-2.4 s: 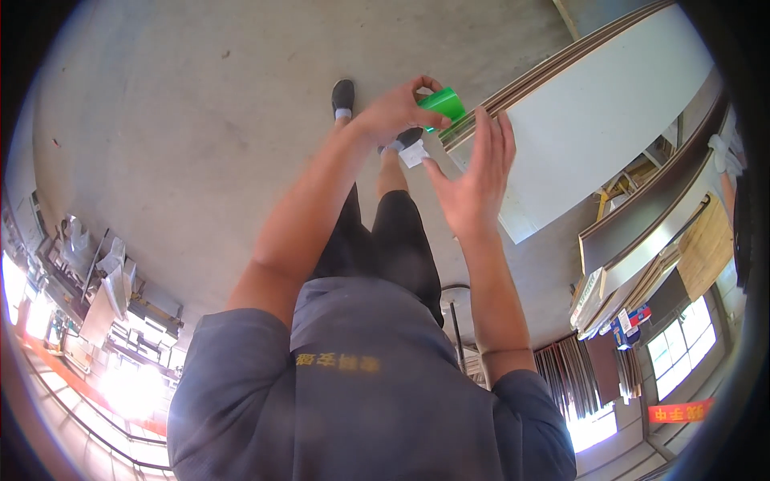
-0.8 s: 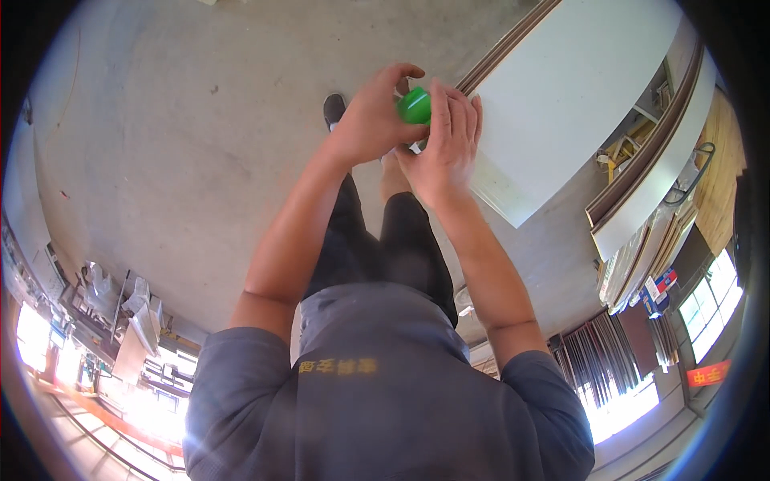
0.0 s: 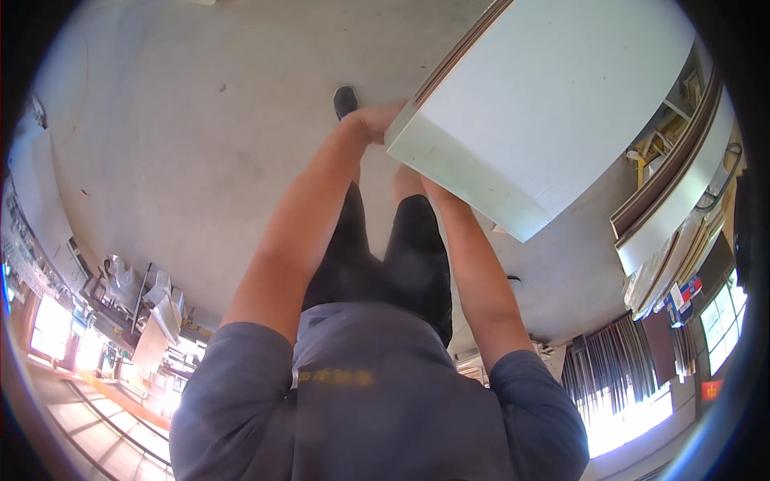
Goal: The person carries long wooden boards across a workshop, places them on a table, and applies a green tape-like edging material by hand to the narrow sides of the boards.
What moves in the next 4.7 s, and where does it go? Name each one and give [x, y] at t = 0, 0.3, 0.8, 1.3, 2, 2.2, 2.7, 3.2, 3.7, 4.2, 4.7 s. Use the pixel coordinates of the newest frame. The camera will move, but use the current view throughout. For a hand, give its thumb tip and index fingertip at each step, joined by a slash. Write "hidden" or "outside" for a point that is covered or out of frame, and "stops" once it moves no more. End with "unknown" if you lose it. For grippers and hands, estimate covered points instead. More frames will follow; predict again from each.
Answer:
green roll of wrapping film: [379, 99] [373, 99] [314, 111] [417, 181] [391, 275] [350, 292] [314, 326] [313, 359] [303, 368] [307, 372] [307, 398]
stack of long white boards: [553, 102] [553, 102] [553, 102] hidden [544, 231] [440, 283] [334, 339] [321, 382] [286, 385] [295, 381] [293, 382]
left hand: [426, 118]/[432, 113] [385, 97]/[406, 78] [330, 123]/[333, 87] [394, 135]/[365, 88] [339, 210]/[328, 178] [303, 247]/[295, 218] [273, 303]/[265, 283] [286, 331]/[278, 318] [282, 357]/[277, 343] [283, 356]/[275, 343] [278, 369]/[271, 357]
right hand: [418, 151]/[431, 129] [396, 241]/[411, 192] [409, 207]/[428, 159] [409, 202]/[441, 167] [379, 277]/[409, 276] [344, 291]/[366, 292] [309, 328]/[318, 325] [307, 359]/[312, 357] [300, 367]/[310, 372] [304, 368]/[309, 374] [304, 396]/[307, 398]

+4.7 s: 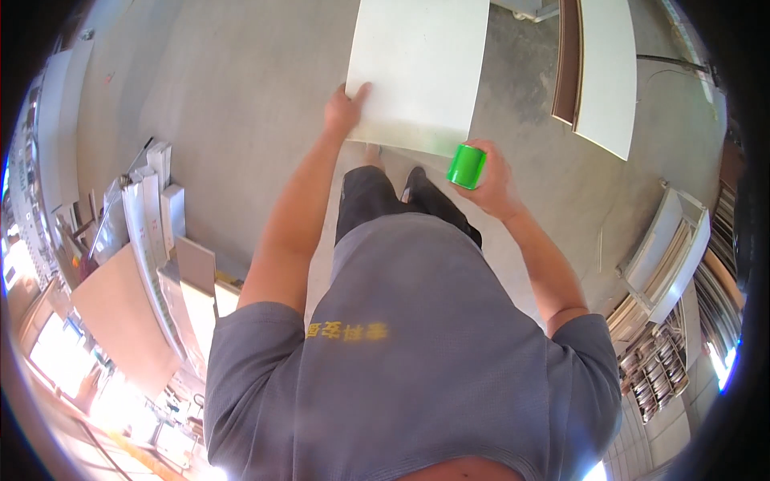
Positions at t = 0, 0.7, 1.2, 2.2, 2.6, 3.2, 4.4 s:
green roll of wrapping film: [467, 166] [384, 226] [350, 250] [366, 327] [478, 394] [358, 346] hidden
left hand: [367, 86]/[347, 86] [338, 195]/[346, 191] [352, 258]/[362, 241] [357, 297]/[346, 284] [365, 304]/[344, 288] [335, 342]/[345, 329] unknown
right hand: [453, 177]/[469, 145] [427, 227]/[431, 208] [355, 319]/[352, 298] [373, 327]/[360, 317] [466, 389]/[459, 371] [349, 353]/[362, 334] unknown

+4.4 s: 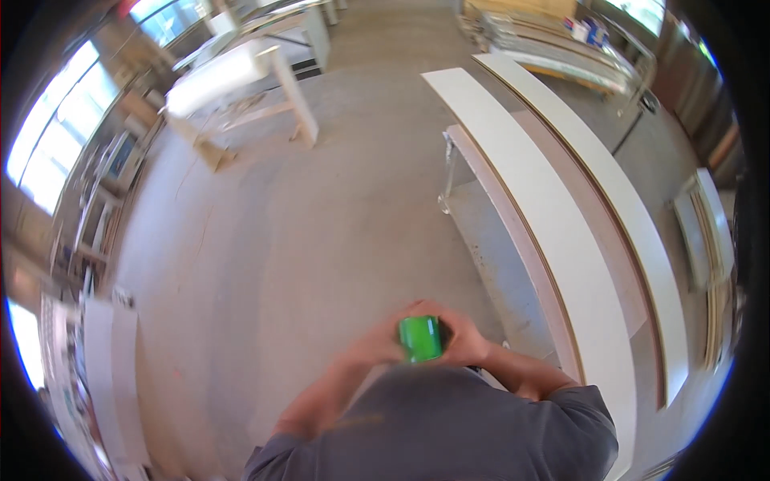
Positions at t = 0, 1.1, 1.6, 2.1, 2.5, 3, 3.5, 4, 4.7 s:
green roll of wrapping film: [420, 338] [434, 89] [436, 87] [452, 44] [453, 40] [432, 70] [425, 81] [426, 83] [423, 88]
stack of long white boards: [559, 228] [559, 228] [559, 228] [559, 228] [559, 228] [559, 228] [559, 228] [559, 228] [513, 123]
left hand: [423, 355]/[434, 311] [467, 80]/[478, 77] [466, 79]/[469, 81] [459, 45]/[457, 50] [458, 41]/[457, 45] [480, 87]/[478, 88] [467, 92]/[465, 95] [468, 89]/[466, 93] [462, 84]/[463, 92]
right hand: [415, 360]/[409, 318] [440, 94]/[433, 90] [439, 84]/[437, 91] [452, 43]/[453, 44] [452, 40]/[456, 40] [430, 70]/[436, 72] [423, 77]/[426, 84] [423, 79]/[426, 85] [423, 84]/[422, 92]

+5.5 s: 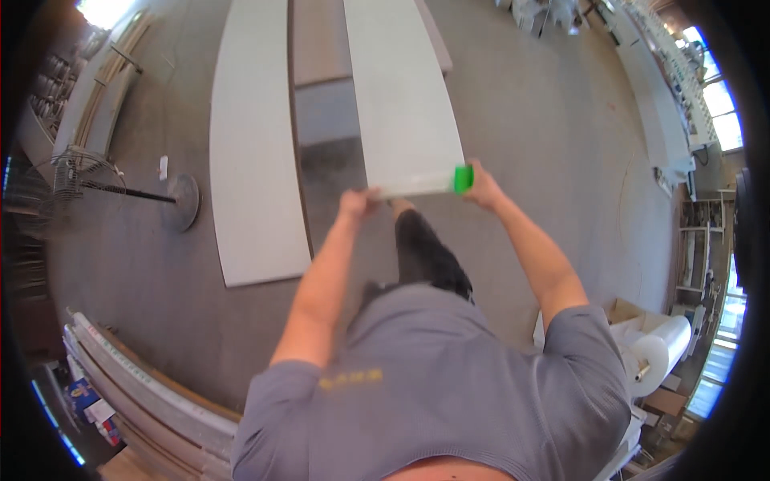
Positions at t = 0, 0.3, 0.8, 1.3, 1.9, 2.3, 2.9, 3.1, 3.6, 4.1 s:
green roll of wrapping film: [463, 178] [443, 147] [458, 107] [393, 101] [316, 102] [324, 97] [302, 94] [301, 93] [318, 79] [374, 61]
stack of long white boards: [403, 84] [390, 86] [374, 73] [325, 25] stops
left hand: [377, 187]/[375, 193] [348, 155]/[346, 161] [329, 121]/[328, 130] [338, 105]/[330, 111] [331, 100]/[309, 97] [334, 101]/[309, 90] [335, 86]/[290, 94] [331, 86]/[287, 97] [335, 93]/[329, 93] [333, 95]/[328, 93]
right hand: [461, 193]/[467, 164] [445, 159]/[447, 136] [462, 116]/[460, 99] [400, 117]/[397, 115] [332, 151]/[322, 140] [318, 90]/[303, 76] [312, 92]/[303, 98] [310, 89]/[297, 93] [326, 85]/[314, 69] [382, 72]/[366, 44]

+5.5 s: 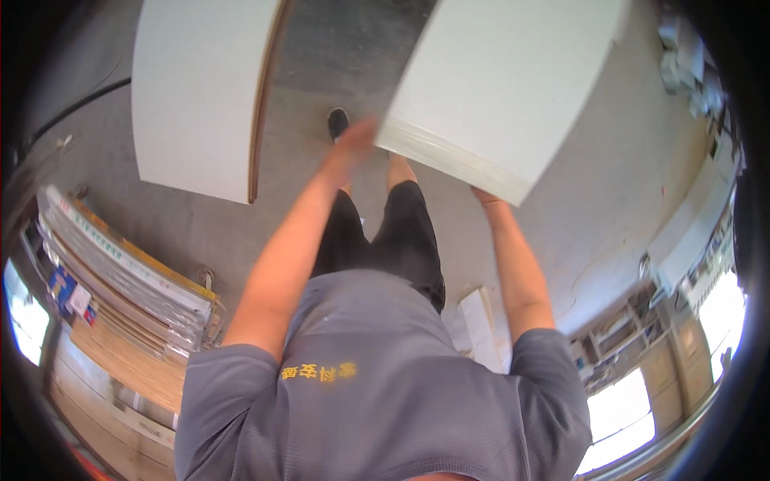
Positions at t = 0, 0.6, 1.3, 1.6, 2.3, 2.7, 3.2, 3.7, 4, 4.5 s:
green roll of wrapping film: hidden [377, 105] [329, 89] [380, 123] [549, 205] [472, 157] [375, 112] [328, 102] [345, 120] [494, 209]
left hand: [366, 134]/[368, 114] [373, 109]/[377, 98] [343, 101]/[328, 83] [380, 149]/[350, 105] [378, 126]/[382, 106] [390, 129]/[403, 123] [383, 111]/[387, 99] [340, 110]/[338, 82] [352, 133]/[331, 96] [395, 95]/[386, 81]
right hand: [462, 159]/[462, 144] [396, 178]/[400, 116] [404, 149]/[410, 78] [384, 148]/[383, 68] [538, 215]/[565, 177] [459, 160]/[461, 146] [397, 214]/[393, 164] [408, 183]/[415, 120] [388, 181]/[394, 112] [485, 222]/[516, 164]

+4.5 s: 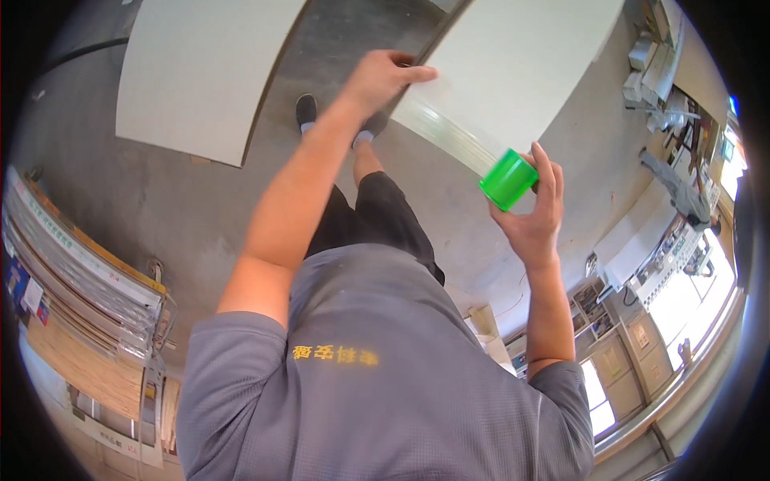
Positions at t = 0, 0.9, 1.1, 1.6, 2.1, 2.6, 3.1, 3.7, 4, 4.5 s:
green roll of wrapping film: [509, 179] hidden hidden [363, 77] [354, 64] [434, 123] [526, 200] [448, 131] [415, 108] [346, 67]
left hand: [430, 74]/[413, 63] [402, 141]/[400, 125] [411, 112]/[421, 113] [379, 76]/[380, 68] [376, 69]/[372, 56] [390, 102]/[379, 76] [382, 94]/[380, 87] [392, 117]/[392, 106] [391, 97]/[393, 91] [362, 70]/[366, 57]
right hand: [495, 193]/[535, 142] [418, 154]/[427, 138] [402, 155]/[409, 138] [436, 149]/[470, 96] [439, 148]/[470, 95] [429, 141]/[464, 84] [517, 213]/[539, 181] [408, 134]/[411, 126] [408, 171]/[420, 132] unknown

